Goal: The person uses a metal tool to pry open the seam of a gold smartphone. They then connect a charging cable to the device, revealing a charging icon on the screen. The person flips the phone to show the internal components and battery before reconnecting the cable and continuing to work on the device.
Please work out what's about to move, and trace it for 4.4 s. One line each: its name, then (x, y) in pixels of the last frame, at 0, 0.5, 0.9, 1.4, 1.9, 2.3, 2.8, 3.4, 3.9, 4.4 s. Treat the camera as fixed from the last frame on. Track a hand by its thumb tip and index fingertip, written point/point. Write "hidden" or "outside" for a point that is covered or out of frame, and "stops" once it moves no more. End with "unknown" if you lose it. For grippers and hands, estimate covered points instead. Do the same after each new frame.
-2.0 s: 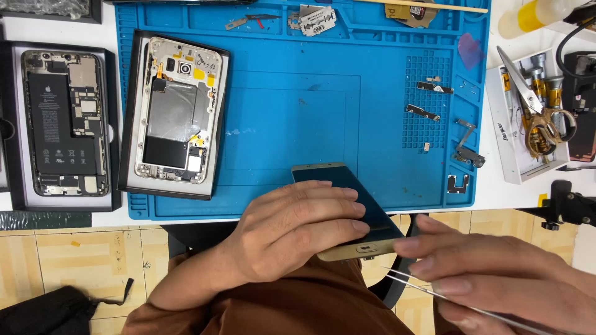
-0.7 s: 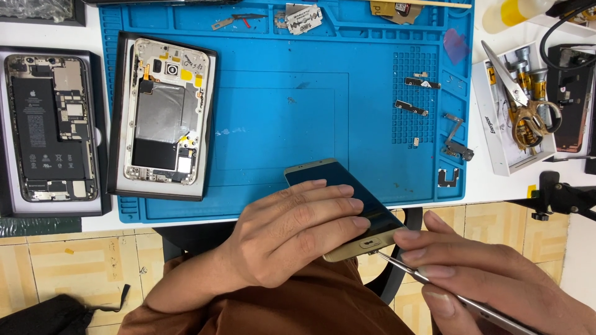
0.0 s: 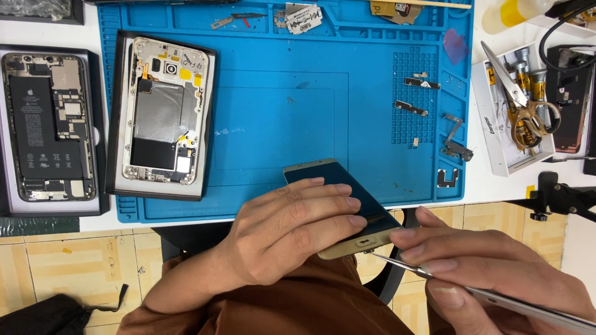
gold smartphone: (341, 207) (340, 206) (340, 205) (342, 206) (340, 206) (338, 208) (330, 208) (329, 207) stops
metal tweezers: (477, 293) (475, 292) (473, 294) (452, 302) (442, 310) (447, 313) (479, 308) (451, 320) (456, 317) (465, 306)
left hand: (330, 234)/(360, 217) (329, 234)/(359, 217) (336, 234)/(361, 216) (335, 235)/(361, 215) (331, 231)/(361, 214) (333, 236)/(360, 216) (327, 235)/(356, 216) (343, 238)/(353, 213) (355, 239)/(371, 224) (359, 236)/(374, 223)
right hand: (440, 280)/(428, 258) (446, 291)/(428, 258) (447, 309)/(427, 257) (423, 309)/(412, 263) (414, 330)/(403, 267) (409, 306)/(404, 264) (451, 313)/(403, 264) (396, 294)/(378, 245) outside/(386, 258) (438, 297)/(403, 251)

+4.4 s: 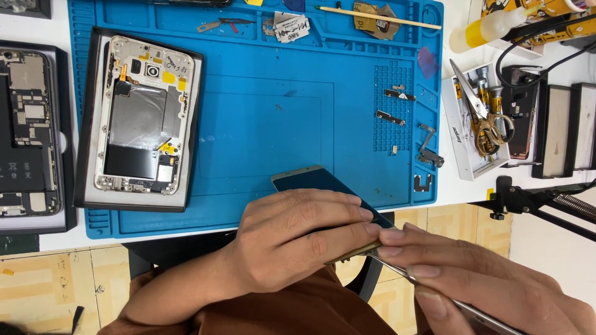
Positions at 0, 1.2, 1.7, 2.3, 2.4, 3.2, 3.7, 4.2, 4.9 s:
metal tweezers: (458, 303) (467, 296) (466, 295) (465, 296) (466, 293) (465, 293) (463, 296) (450, 304) (438, 306)
right hand: (431, 296)/(399, 255) (441, 296)/(411, 258) (438, 292)/(407, 255) (437, 290)/(406, 253) (441, 277)/(393, 253) (449, 293)/(402, 257) (439, 299)/(406, 257) (420, 318)/(383, 254) (412, 305)/(382, 249)

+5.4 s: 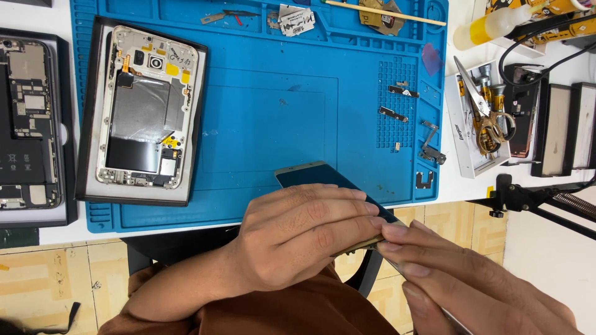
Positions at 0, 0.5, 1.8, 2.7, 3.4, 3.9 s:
metal tweezers: (438, 305) (458, 298) (447, 303) (458, 301) (456, 299) (461, 296)
left hand: (369, 235)/(383, 222) (365, 235)/(377, 220) (362, 243)/(369, 220) stops
right hand: (402, 293)/(390, 247) (426, 278)/(385, 243) (409, 271)/(379, 250) (432, 276)/(395, 260) (425, 272)/(393, 263) (439, 267)/(391, 252)

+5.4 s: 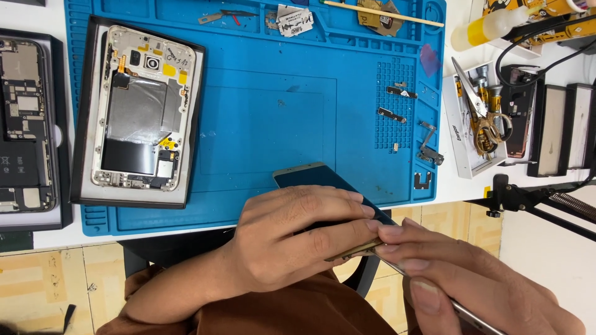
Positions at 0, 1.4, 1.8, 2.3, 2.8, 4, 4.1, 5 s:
gold smartphone: (332, 207) (330, 206) (331, 206) (394, 242) (393, 248) (367, 255) (364, 258) (370, 270)
metal tweezers: (451, 303) (461, 301) (473, 298) (504, 135) (468, 107) stops
black charging cable: hidden hidden hidden hidden (425, 297) (321, 231) (319, 241) outside
left hand: (371, 242)/(377, 224) (366, 243)/(376, 223) (369, 241)/(376, 223) (400, 258)/(396, 233) (398, 250)/(397, 233) (373, 260)/(381, 257) (369, 267)/(378, 262) (370, 276)/(386, 266)
right hand: (425, 283)/(377, 260) (431, 273)/(391, 253) (441, 268)/(398, 260) (526, 162)/(549, 200) (588, 160)/(586, 150) (249, 244)/(241, 236) (260, 251)/(250, 244) outside

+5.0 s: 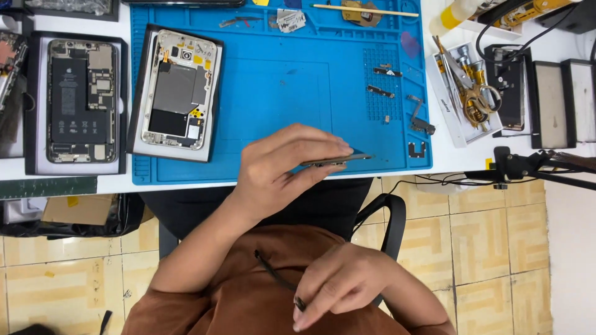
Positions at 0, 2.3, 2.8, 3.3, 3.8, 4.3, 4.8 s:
gold smartphone: (335, 159) (302, 119) (304, 121) (310, 122) (307, 129) (315, 125) (340, 168)
black charging cable: (279, 277) hidden hidden (375, 208) (352, 207) hidden hidden
left hand: (337, 167)/(345, 151) (325, 134)/(334, 118) (325, 132)/(337, 121) (328, 139)/(339, 122) (322, 150)/(336, 142) (323, 146)/(341, 140) (366, 221)/(375, 210)

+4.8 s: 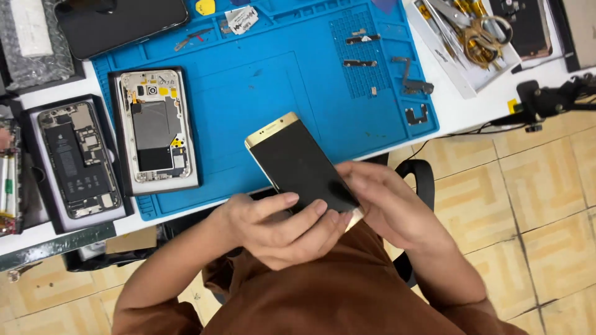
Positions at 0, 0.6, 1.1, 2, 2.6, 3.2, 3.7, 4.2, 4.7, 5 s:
gold smartphone: (304, 175) (284, 183) (259, 162) (290, 188) (285, 180) (273, 174) (275, 161) (269, 152) (253, 147) (255, 147)
black charging cable: hidden (333, 240) (303, 212) (351, 246) (349, 244) (355, 237) (354, 220) (343, 205) (341, 203) (336, 200)
left hand: (337, 229)/(345, 215) (293, 210)/(292, 187) (276, 187)/(275, 167) (309, 226)/(300, 205) (307, 216)/(297, 195) (311, 216)/(290, 183) (310, 199)/(288, 168) (304, 187)/(286, 159) (293, 178)/(274, 160) (297, 177)/(276, 158)
right hand: (350, 177)/(322, 181) (317, 206)/(309, 164) (303, 190)/(309, 183) (357, 254)/(344, 243) (351, 249)/(341, 233) (352, 240)/(345, 230) (348, 223)/(339, 216) (334, 203)/(326, 203) (323, 198)/(319, 185) (320, 194)/(313, 185)

